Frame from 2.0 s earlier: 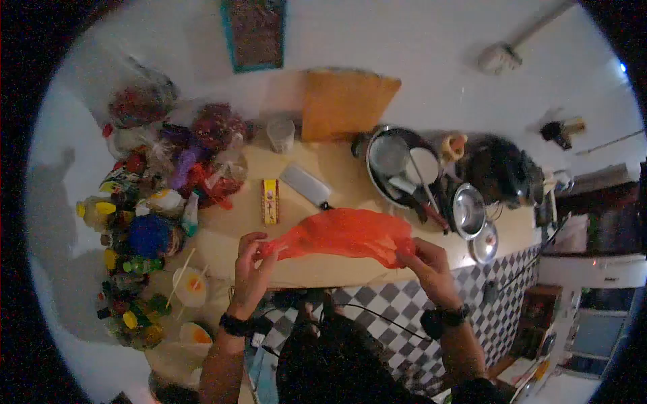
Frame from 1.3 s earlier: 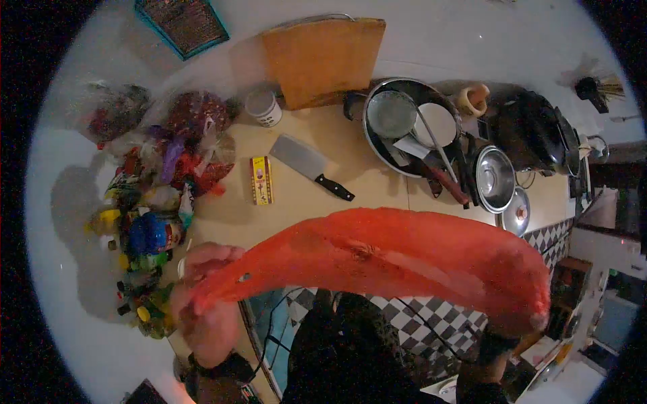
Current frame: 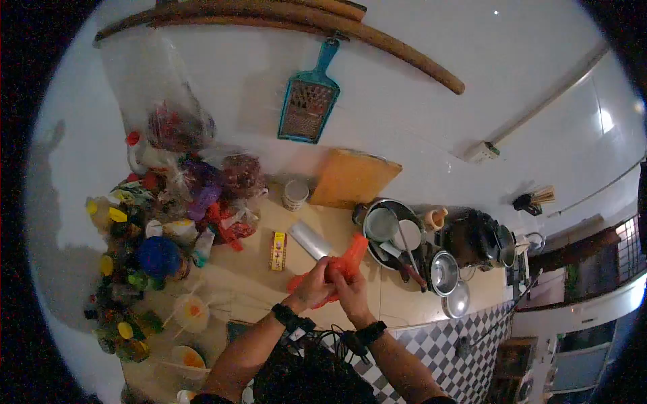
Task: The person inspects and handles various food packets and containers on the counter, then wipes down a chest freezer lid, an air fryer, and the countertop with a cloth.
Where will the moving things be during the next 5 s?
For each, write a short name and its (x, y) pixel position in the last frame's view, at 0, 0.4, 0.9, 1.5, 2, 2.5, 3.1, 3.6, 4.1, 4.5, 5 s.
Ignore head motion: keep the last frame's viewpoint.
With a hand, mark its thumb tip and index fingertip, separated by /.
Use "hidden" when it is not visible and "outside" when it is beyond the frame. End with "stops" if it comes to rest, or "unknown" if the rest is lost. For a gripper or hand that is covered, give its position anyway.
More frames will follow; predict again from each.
orange-red plastic bag: (342, 267) (326, 284) (328, 293) (328, 294) (330, 288) (335, 284) (332, 283) (332, 279) (323, 269) (318, 276) (309, 275)
left hand: (340, 276)/(339, 262) (311, 265)/(316, 260) (332, 274)/(336, 273) (323, 278)/(320, 271) (313, 277)/(314, 278) (337, 280)/(322, 273) (322, 275)/(318, 274) (310, 270)/(309, 264) (265, 266)/(266, 263) (281, 273)/(282, 266) (294, 297)/(293, 295)
right hand: (332, 272)/(334, 260) (337, 267)/(341, 255) (329, 280)/(330, 275) (343, 274)/(331, 279) (349, 264)/(339, 269) (340, 261)/(334, 270) (339, 279)/(343, 269) (338, 288)/(336, 273) (370, 282)/(368, 280) (355, 275)/(356, 274) (346, 269)/(346, 270)

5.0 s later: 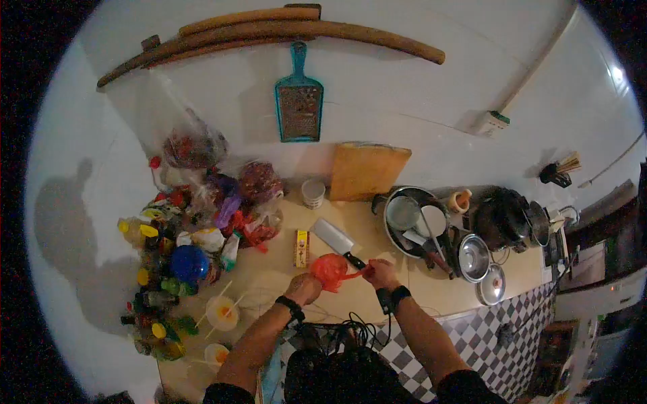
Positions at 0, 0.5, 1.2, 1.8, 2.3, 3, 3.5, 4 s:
orange-red plastic bag: (329, 270) (306, 251) (285, 198) (275, 197) (291, 187) (295, 193) (296, 205) (315, 190)
small white plastic cup: (313, 193) (313, 193) (313, 193) (313, 193) (313, 193) (315, 186) (335, 202) (353, 216)
clear plastic bag with brown contents: (266, 219) (266, 219) (263, 216) (278, 235) (261, 219) (207, 211) stops
left hand: (315, 293)/(315, 291) (327, 271)/(327, 271) (260, 299)/(256, 287) (273, 291)/(274, 282) (277, 285)/(276, 275) (300, 211)/(288, 202) (293, 211)/(288, 206) (313, 206)/(306, 189)
right hand: (365, 261)/(365, 262) (314, 270)/(315, 258) (261, 232)/(256, 215) (279, 225)/(285, 220) (274, 218)/(274, 212) (308, 197)/(309, 181) (326, 207)/(342, 191) (347, 226)/(362, 206)

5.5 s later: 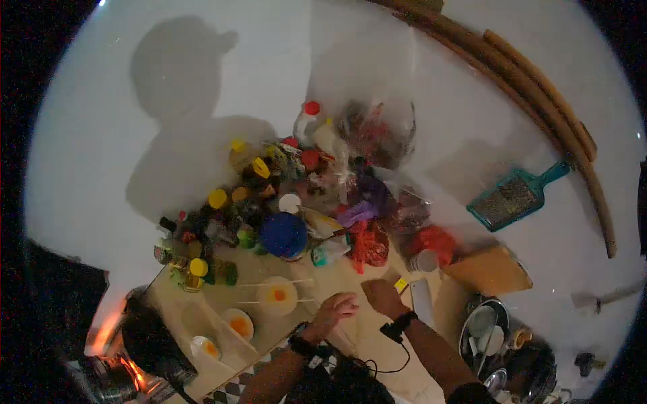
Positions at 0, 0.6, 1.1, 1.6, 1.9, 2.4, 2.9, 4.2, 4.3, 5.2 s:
clear food pouch with yellow top: (321, 224) (321, 225) (380, 275) (441, 315) (448, 288) (446, 289) (454, 282) stops
white and teal packet: (331, 250) (331, 250) (331, 250) (331, 250) (331, 250) (331, 250) (329, 257) (370, 314) (377, 305) (407, 241)
knotted red bag of dried chilies: (368, 245) (368, 245) (368, 245) (368, 245) (368, 245) (368, 245) (368, 245) (368, 245) (368, 245) (351, 237)
left hand: (346, 300)/(352, 293) (304, 333)/(307, 327) (311, 326)/(316, 321) (328, 330)/(333, 325) (330, 335)/(333, 331) (312, 331)/(314, 326) (312, 318)/(315, 312) (356, 309)/(355, 305) (362, 298)/(366, 289) (344, 238)/(351, 233)
right hand: (359, 292)/(357, 277) (332, 230)/(335, 228) (398, 292)/(400, 288) (455, 325)/(459, 324) (459, 303)/(463, 300) (457, 290)/(462, 283) (341, 255)/(339, 258) (370, 319)/(371, 313) (377, 313)/(380, 306) (356, 235)/(360, 218)

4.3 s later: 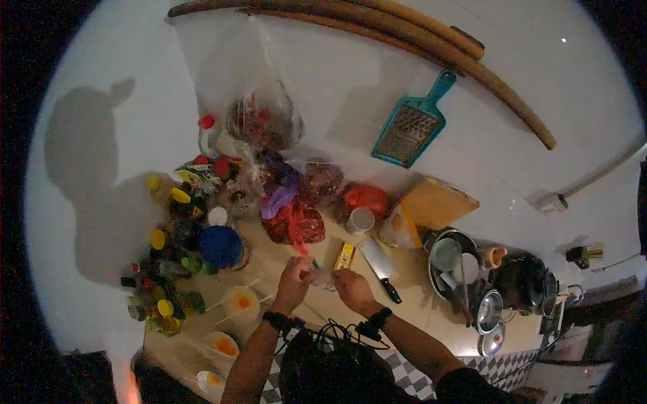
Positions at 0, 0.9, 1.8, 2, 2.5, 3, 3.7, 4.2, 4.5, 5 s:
white and teal packet: (321, 277) (358, 218) stops
knotted red bag of dried chilies: (295, 223) (282, 224) (280, 227) (281, 227) (302, 237) (303, 227) stops
purple plastic bag: (279, 195) (279, 195) (272, 186) (281, 189) (282, 224) (281, 169) (267, 173) (281, 181) stops
clear plastic bag with brown contents: (244, 196) (244, 196) (244, 196) (244, 196) (244, 196) (244, 196) (244, 196) (247, 199) (227, 189) (261, 213)
left hand: (312, 275)/(312, 266) (276, 227)/(282, 220) (284, 230)/(285, 222) (281, 225)/(286, 221) (252, 229)/(259, 223) (272, 184)/(273, 182) (290, 231)/(285, 221) (274, 252)/(272, 244) (271, 258)/(270, 250) (301, 279)/(301, 276)
right hand: (331, 284)/(332, 277) (283, 220)/(282, 203) (253, 198)/(250, 191) (259, 198)/(255, 190) (278, 200)/(272, 185) (279, 192)/(276, 174) (260, 191)/(256, 173) (249, 187)/(245, 179) (231, 179)/(231, 171) (307, 213)/(297, 198)

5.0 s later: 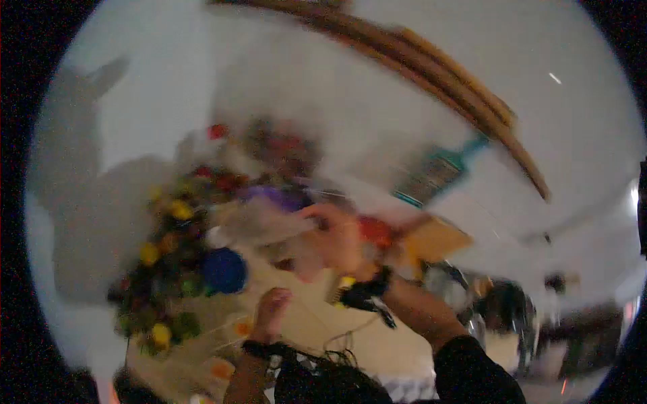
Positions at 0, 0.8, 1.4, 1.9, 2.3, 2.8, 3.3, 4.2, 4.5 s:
knotted red bag of dried chilies: (291, 248) (291, 248) (286, 245) (268, 239) (262, 237) stops
clear plastic bag with brown contents: (261, 227) (441, 369) (453, 375) (429, 350) (364, 272) (317, 239) stops
large jar with blue label: (227, 274) (227, 274) (227, 274) (227, 274) (227, 274) (227, 274) (227, 274) (275, 267) (348, 324)
round blue jar lid: (223, 271) (223, 271) (223, 271) (223, 271) (223, 271) (223, 271) (223, 271) (289, 249) (368, 309)
left hand: (289, 301)/(289, 297) (322, 314)/(318, 306) (309, 261)/(309, 248) (287, 253)/(284, 240) (308, 262)/(303, 246) (311, 275)/(300, 262) (283, 346)/(280, 340) (261, 402)/(257, 396) (279, 381)/(275, 373)
right hand: (310, 233)/(302, 217) (465, 381)/(468, 377) (488, 389)/(487, 385) (451, 360)/(451, 360) (394, 284)/(395, 282) (347, 235)/(347, 222) (280, 279)/(276, 261) (280, 288)/(272, 241) (361, 339)/(364, 293)

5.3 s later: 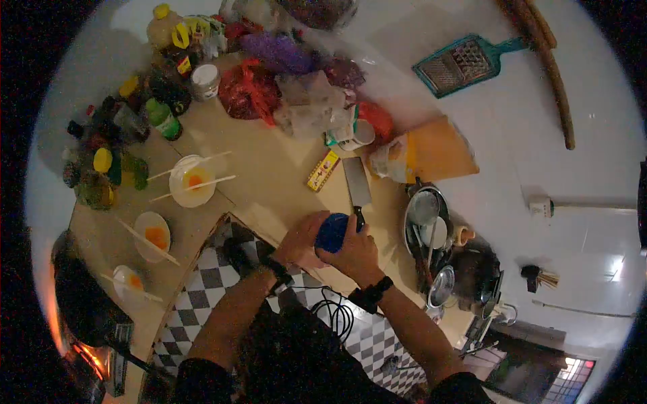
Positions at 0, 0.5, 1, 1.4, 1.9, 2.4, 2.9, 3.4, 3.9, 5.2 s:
large jar with blue label: (326, 239) (331, 242) (334, 236) (334, 242) (334, 240) (338, 238) stops
round blue jar lid: (333, 232) (338, 237) (342, 227) (342, 237) (344, 233) (347, 229) (350, 229) (349, 224) (358, 231) (379, 278)
left hand: (327, 262)/(328, 214) (331, 260)/(327, 215) (336, 263)/(333, 210) (336, 260)/(335, 211) (337, 257)/(335, 208) (337, 256)/(338, 210) (342, 251)/(338, 209) (341, 258)/(338, 209) (344, 254)/(342, 210) (349, 257)/(346, 209)
right hand: (322, 250)/(356, 212) (343, 261)/(339, 217) (324, 249)/(364, 212) (352, 255)/(325, 222) (346, 258)/(342, 209) (335, 248)/(367, 211) (364, 250)/(339, 218) (336, 243)/(369, 211) (368, 245)/(349, 246) (370, 290)/(393, 262)

